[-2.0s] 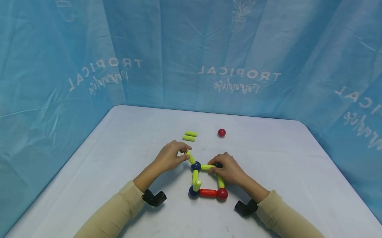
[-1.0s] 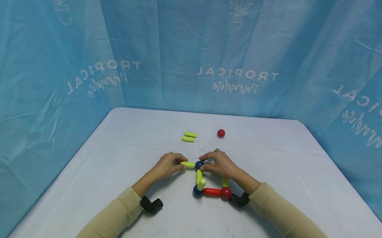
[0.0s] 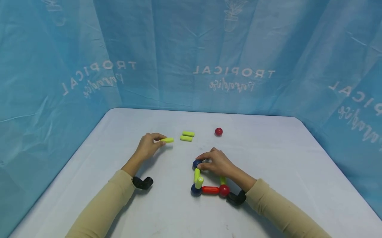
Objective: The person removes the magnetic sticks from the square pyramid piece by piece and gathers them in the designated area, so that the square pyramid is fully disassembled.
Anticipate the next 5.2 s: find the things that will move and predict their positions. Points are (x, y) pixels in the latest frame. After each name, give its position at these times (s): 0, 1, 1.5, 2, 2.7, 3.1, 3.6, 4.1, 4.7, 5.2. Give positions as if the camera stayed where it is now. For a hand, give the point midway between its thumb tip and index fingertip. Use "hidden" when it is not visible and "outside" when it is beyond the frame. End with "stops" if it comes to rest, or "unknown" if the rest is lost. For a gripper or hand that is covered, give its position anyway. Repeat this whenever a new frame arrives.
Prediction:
yellow-green magnetic stick: (168, 140) (168, 131) stops
yellow-green magnetic stick: (199, 182) (199, 182) (199, 182) (199, 181) (183, 189) (185, 190) (191, 188) (191, 186) (169, 157) (167, 136)
yellow-green magnetic stick: (223, 180) (223, 180) (223, 180) (223, 180) (223, 180) (223, 180) (228, 169) stops
blue magnetic ball: (196, 190) (196, 190) (196, 190) (196, 190) (196, 190) (196, 190) (204, 188) (205, 185) stops
left hand: (162, 140) (164, 129) (184, 152) (199, 182) (178, 187) (178, 189) (185, 188) (187, 185) (165, 157) (162, 135)
right hand: (193, 163) (193, 163) (193, 163) (193, 164) (193, 164) (196, 164) (200, 186) (199, 184) stops

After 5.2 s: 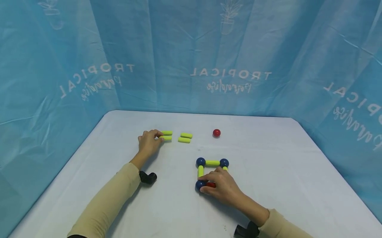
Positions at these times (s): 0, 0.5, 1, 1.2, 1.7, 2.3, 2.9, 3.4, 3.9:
left hand: (160, 137) (160, 136) (177, 152) (186, 171) (194, 185) (199, 185) (199, 189) stops
right hand: (195, 184) (193, 185) (196, 183) (202, 184) (205, 185) (206, 186) (206, 189) stops

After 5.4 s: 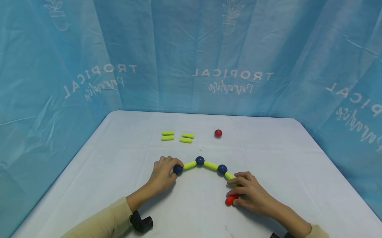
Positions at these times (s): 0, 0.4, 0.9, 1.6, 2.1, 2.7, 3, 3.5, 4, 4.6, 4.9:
yellow-green magnetic stick: (190, 165) (197, 168) (203, 170) (205, 168) (204, 170) (208, 171) (207, 173) (206, 173) (206, 173) (200, 174) (200, 174)
blue magnetic ball: (178, 169) (186, 173) (193, 176) (193, 168) (193, 170) (187, 145) (202, 133) (208, 133) stops
blue magnetic ball: (200, 161) (207, 163) (213, 165) (214, 166) (214, 167) (218, 169) (217, 170) (216, 170) (216, 170) (212, 171) (212, 172)
blue magnetic ball: (222, 169) (229, 172) hidden hidden hidden (247, 175) (247, 175) (247, 175) (247, 175) hidden hidden
red magnetic stick: (232, 199) (252, 206) stops
left hand: (175, 170) (185, 173) (192, 174) (192, 166) (192, 169) (186, 144) (199, 132) (205, 132) (203, 127) (185, 155) (188, 165)
right hand: (225, 198) (213, 175) (200, 167) (201, 169) (201, 171) (204, 172) (203, 173) (203, 173) (202, 173) (199, 172) (206, 172)

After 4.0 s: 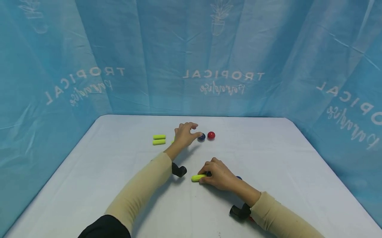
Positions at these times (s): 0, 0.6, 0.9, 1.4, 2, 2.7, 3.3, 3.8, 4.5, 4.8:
yellow-green magnetic stick: (199, 178) (192, 179) (193, 179) (193, 179) (193, 176) (161, 150) (157, 145) stops
blue magnetic ball: (209, 175) (204, 176) (205, 177) (205, 176) (205, 177) (207, 177) (205, 178) (194, 180) (193, 183) (193, 183)
blue magnetic ball: (239, 178) hidden hidden hidden hidden hidden hidden hidden (219, 180) (219, 181)
red magnetic stick: (235, 227) (235, 227) (235, 227) (235, 227) (235, 227) (235, 227) (235, 227) (237, 210) (242, 208) (242, 208)
left hand: (195, 130) (176, 160) (179, 171) (189, 178) (190, 177) (157, 149) (153, 144) stops
right hand: (195, 178) (192, 177) (198, 176) (199, 175) (199, 176) (201, 177) (199, 177) (189, 179) (204, 181) (203, 182)

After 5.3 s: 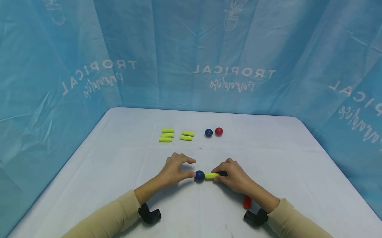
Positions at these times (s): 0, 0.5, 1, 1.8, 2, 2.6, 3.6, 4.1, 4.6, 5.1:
yellow-green magnetic stick: (212, 176) (211, 176) (210, 177) (212, 177) (212, 177) (212, 177) (200, 176) stops
blue magnetic ball: (199, 176) (198, 176) (197, 177) (200, 127) (202, 123) (203, 127) (201, 131) stops
blue magnetic ball: (223, 174) (222, 174) (221, 175) (223, 175) (223, 175) (223, 175) (211, 174) stops
left hand: (191, 166) (197, 175) (194, 175) (197, 125) (200, 122) (200, 125) (181, 150) (184, 163) (196, 175) (197, 175)
right hand: (208, 176) (207, 176) (207, 176) (209, 176) (209, 176) (209, 176) (196, 176) (208, 173) stops

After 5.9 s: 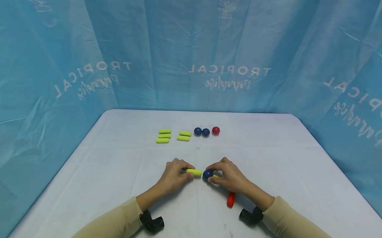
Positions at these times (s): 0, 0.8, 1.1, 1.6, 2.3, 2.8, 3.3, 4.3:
yellow-green magnetic stick: (194, 173) (183, 143) (183, 141) (183, 138) stops
yellow-green magnetic stick: (217, 176) (217, 176) (217, 176) (217, 176) (209, 176) stops
blue magnetic ball: (208, 175) (209, 174) (209, 174) (209, 174) (200, 175) (197, 177) (197, 175) (186, 160)
red magnetic stick: (231, 199) (231, 199) (231, 199) (231, 199) (225, 197) (222, 196) (222, 195) (227, 194)
left hand: (189, 170) (179, 141) (179, 141) (178, 137) (176, 145) (181, 165) (191, 173) (185, 158)
right hand: (204, 174) (205, 174) (204, 174) (204, 174) (195, 175) (198, 175) (206, 178) (206, 179)

